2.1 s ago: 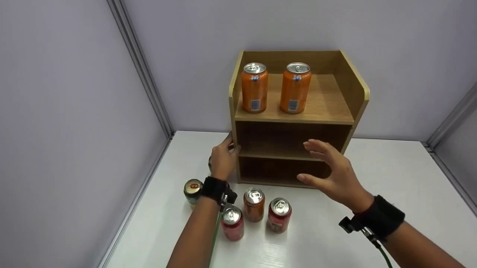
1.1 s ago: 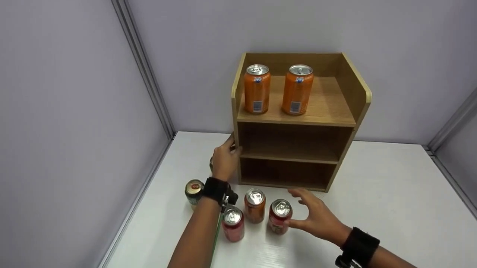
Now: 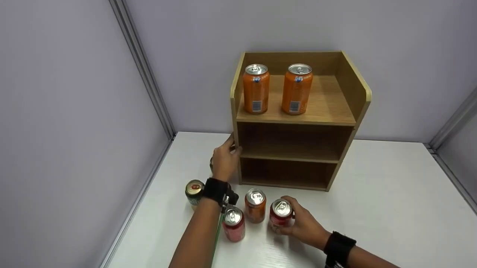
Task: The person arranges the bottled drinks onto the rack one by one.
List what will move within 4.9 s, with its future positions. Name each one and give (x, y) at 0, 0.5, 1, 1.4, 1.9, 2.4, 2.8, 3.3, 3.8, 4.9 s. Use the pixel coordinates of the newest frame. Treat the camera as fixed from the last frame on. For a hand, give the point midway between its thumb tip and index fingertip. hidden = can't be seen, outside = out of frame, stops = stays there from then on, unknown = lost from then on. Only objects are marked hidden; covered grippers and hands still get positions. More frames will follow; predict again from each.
red cola can: (281, 216) (280, 216) (281, 215) (283, 205) (284, 169) (268, 144) (259, 141) (259, 139) stops
right hand: (277, 213) (276, 212) (278, 208) (281, 198) (282, 165) (268, 140) (261, 132) (260, 132) (253, 135) (264, 132)

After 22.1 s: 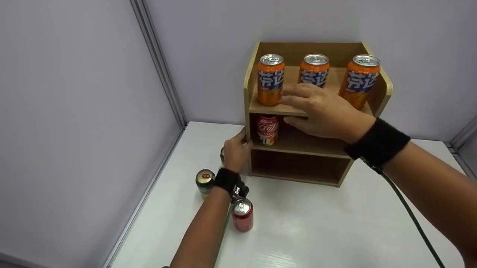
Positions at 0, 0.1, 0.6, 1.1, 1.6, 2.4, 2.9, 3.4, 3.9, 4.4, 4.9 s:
red cola can: (242, 215) (242, 215) (242, 215) (242, 215) (242, 215) (242, 215) (244, 216) (256, 211) (279, 188) (294, 161) (303, 145)
left hand: (250, 134) (250, 133) (251, 134) (252, 133) (253, 132) (253, 202) (247, 211) (260, 208) (284, 185) (300, 152) (306, 133)
right hand: (283, 111) (288, 112) (346, 118) (371, 148) (345, 159) (344, 162) stops

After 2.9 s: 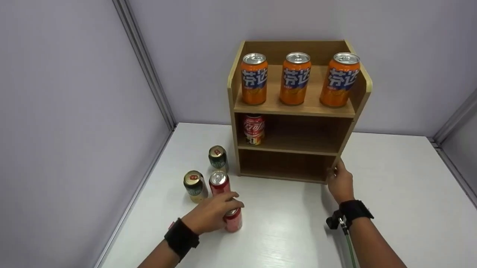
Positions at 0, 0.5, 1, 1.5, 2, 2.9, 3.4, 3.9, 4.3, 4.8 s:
red cola can: (233, 217) (244, 212) (266, 187) (280, 160) (289, 143) (293, 130) (289, 130) stops
left hand: (235, 212) (248, 208) (271, 184) (285, 151) (291, 132) (297, 124) (288, 124) (289, 129) stops

